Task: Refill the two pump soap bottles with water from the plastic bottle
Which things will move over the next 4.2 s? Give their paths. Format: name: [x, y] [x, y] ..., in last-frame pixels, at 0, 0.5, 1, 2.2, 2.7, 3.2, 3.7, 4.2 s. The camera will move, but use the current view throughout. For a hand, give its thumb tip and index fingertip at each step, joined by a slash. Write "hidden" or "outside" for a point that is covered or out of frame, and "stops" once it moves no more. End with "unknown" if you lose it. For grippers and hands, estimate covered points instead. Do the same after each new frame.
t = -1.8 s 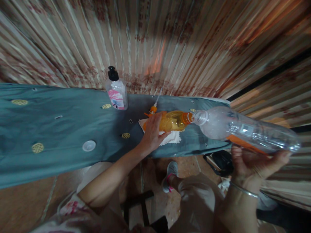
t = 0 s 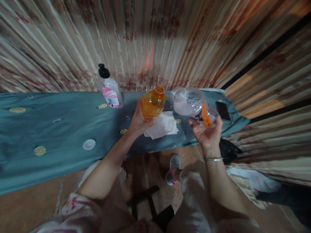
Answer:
large clear plastic water bottle: [193, 106] [194, 108] [177, 114] [101, 116] [99, 113] [96, 116] stops
left hand: [159, 119]/[147, 97] [158, 119]/[143, 96] [146, 124]/[129, 101] [119, 128]/[102, 122] [114, 127]/[97, 119] [118, 148]/[100, 138] [156, 119]/[142, 103] [155, 119]/[143, 109]
right hand: [217, 115]/[204, 112] [212, 117]/[197, 115] [191, 123]/[178, 123] [132, 138]/[130, 140] [114, 143]/[114, 126] [153, 140]/[149, 138] [166, 121]/[174, 113] [167, 122]/[167, 123]

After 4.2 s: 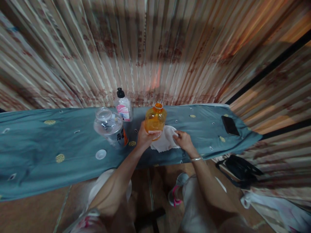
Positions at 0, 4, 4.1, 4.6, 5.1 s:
orange soap bottle: [155, 120] [159, 123] [158, 123] [147, 125] [151, 126]
white paper tissue: [165, 138] [161, 140] [162, 139] [157, 143] [160, 159]
right hand: [173, 135]/[173, 136] [164, 132]/[159, 128] [164, 133]/[163, 128] [157, 126]/[152, 130] [159, 147]/[159, 149]

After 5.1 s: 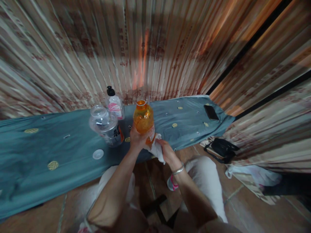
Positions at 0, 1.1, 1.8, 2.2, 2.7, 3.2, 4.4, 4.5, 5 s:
orange pump head with tube: hidden hidden [219, 95] [228, 69] [147, 95] [145, 104] stops
white paper tissue: [156, 148] [158, 128] stops

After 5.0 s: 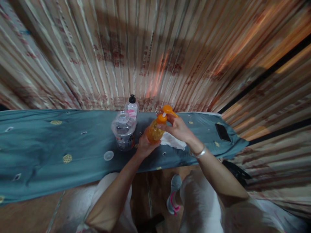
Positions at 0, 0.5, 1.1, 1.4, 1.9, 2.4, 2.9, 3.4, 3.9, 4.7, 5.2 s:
orange soap bottle: [155, 131] [156, 131] [156, 131] [156, 131] [156, 131] [155, 132] [155, 131] [155, 131] [155, 132] [186, 126] [194, 122]
orange pump head with tube: [163, 116] [163, 115] [163, 116] [164, 116] [164, 115] [163, 115] [163, 115] [162, 116] [161, 116] [207, 102] [219, 102]
right hand: [156, 124]/[155, 118] [158, 124]/[156, 120] [157, 123]/[158, 115] [157, 122]/[158, 117] [156, 123]/[159, 117] [155, 122]/[159, 118] [155, 120]/[158, 120] [153, 124]/[157, 115] [148, 135]/[155, 120] [192, 120]/[194, 109] [202, 114]/[199, 112]

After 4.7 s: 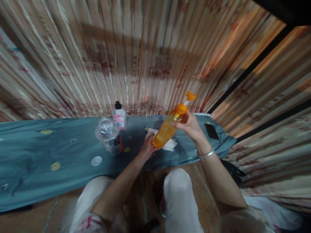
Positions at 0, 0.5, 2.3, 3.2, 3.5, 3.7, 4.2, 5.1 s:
orange soap bottle: [168, 128] [176, 123] [176, 113] stops
orange pump head with tube: [184, 106] [196, 104] [184, 99] stops
white paper tissue: [164, 141] [164, 141] [164, 141] [164, 141] [164, 141] [164, 141] [155, 138] [156, 140]
left hand: [154, 132]/[158, 134] [165, 130]/[165, 129] [174, 132]/[170, 122] [156, 148]/[152, 137] [148, 145]/[143, 134] [144, 146]/[140, 135] [142, 153]/[139, 140] [142, 148]/[132, 134]
right hand: [169, 123]/[173, 113] [181, 117]/[181, 114] [173, 108]/[179, 105] [174, 117]/[186, 115] unknown

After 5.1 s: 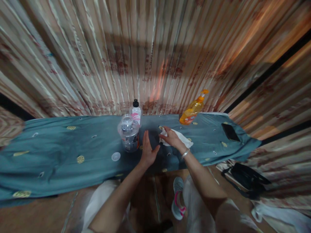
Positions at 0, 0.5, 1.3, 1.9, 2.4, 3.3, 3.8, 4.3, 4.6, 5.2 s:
clear soap bottle with pink label: [136, 115] [143, 122] [155, 134] [161, 139] stops
black pump head: [136, 103] [144, 110] [160, 123] [174, 130] stops
left hand: [158, 145]/[148, 131] [156, 144]/[144, 131] [161, 143]/[145, 127] [163, 147]/[153, 130] stops

